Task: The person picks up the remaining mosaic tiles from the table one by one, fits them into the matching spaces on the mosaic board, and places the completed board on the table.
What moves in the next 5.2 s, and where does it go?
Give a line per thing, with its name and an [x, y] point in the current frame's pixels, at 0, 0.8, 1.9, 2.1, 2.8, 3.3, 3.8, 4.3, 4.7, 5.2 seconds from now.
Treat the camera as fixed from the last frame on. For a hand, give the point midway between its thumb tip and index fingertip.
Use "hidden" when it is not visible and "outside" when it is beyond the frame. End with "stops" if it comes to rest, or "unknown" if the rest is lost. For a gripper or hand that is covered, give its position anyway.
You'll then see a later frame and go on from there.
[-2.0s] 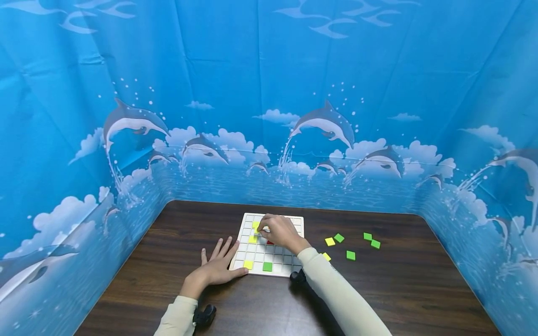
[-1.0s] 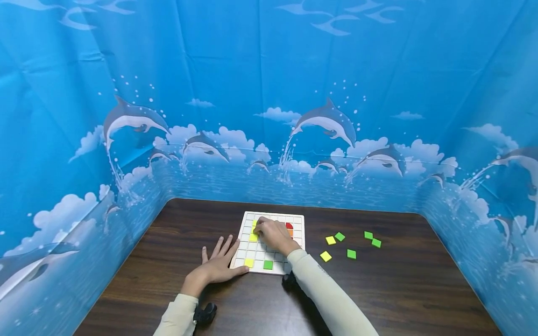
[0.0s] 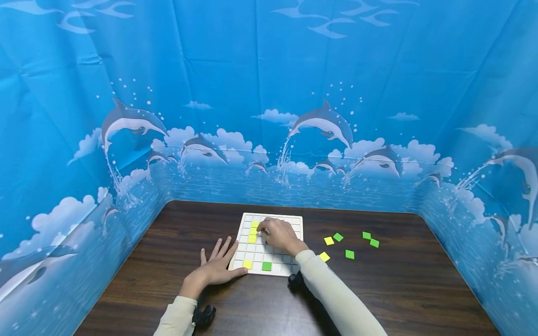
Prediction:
yellow square tile: [329, 241] [329, 241] [329, 241] [329, 241] [329, 241] [328, 242] [328, 242] [327, 242] [322, 241] [318, 240]
right hand: [253, 232] [268, 230] [305, 232] [314, 231] [324, 243] [324, 246] [324, 247] [322, 246] [319, 245] [313, 244]

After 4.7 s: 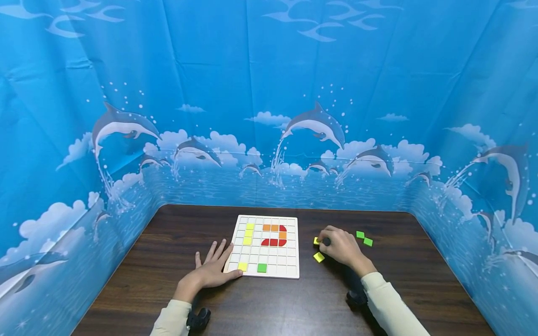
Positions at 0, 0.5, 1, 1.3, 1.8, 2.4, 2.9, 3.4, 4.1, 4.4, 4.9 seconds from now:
yellow square tile: [317, 241] [312, 240] [303, 240] [297, 241] [286, 242] [274, 244] [265, 246] [257, 248] [250, 249] stops
right hand: [314, 245] [308, 245] [299, 245] [292, 245] [282, 246] [269, 249] [261, 250] [254, 251] [245, 251] [244, 250] [241, 253]

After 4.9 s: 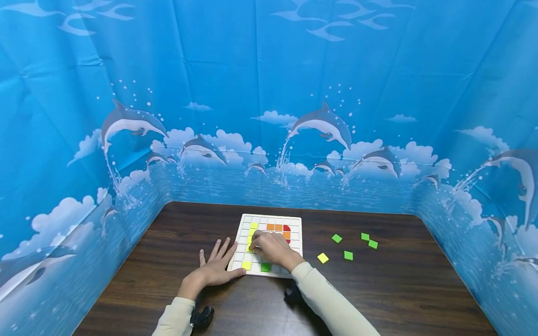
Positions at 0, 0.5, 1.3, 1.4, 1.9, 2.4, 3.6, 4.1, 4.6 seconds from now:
right hand: [245, 251] [245, 252] [251, 246] [254, 245] [271, 242] [290, 243] [319, 260] stops

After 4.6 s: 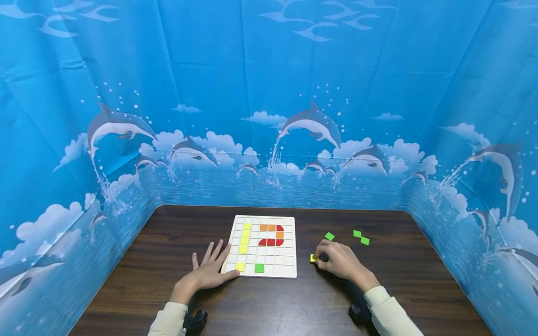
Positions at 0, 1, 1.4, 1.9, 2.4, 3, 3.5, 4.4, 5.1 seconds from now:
yellow square tile: [314, 258] [296, 254] [281, 256] [262, 256] [250, 254] [242, 258] stops
right hand: [310, 262] [291, 260] [276, 259] [257, 259] [245, 258] [237, 259] [236, 262] [240, 261] [259, 249]

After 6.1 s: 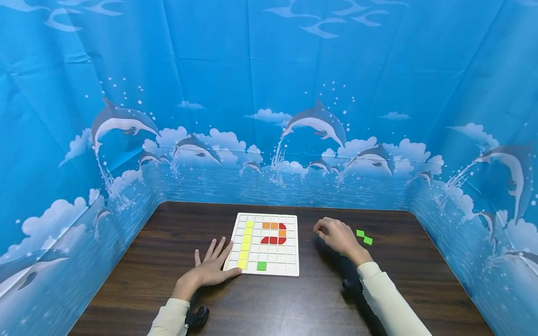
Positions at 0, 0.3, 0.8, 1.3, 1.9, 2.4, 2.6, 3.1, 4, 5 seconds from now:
green square tile: [332, 236] [332, 236] [332, 236] [332, 236] [330, 236] [321, 236] [316, 236] [302, 238] [273, 244] [263, 247]
right hand: [309, 233] [321, 233] [326, 238] [326, 240] [324, 240] [316, 241] [311, 241] [297, 243] [268, 248] [256, 251]

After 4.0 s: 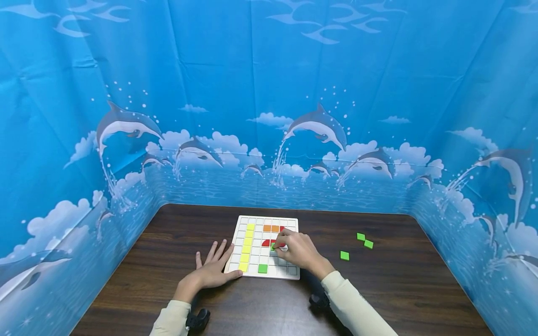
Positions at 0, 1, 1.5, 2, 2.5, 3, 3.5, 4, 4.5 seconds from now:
right hand: [269, 251] [257, 254] [260, 252] [261, 253] [267, 253] [282, 249] [302, 246] [325, 248] [336, 253]

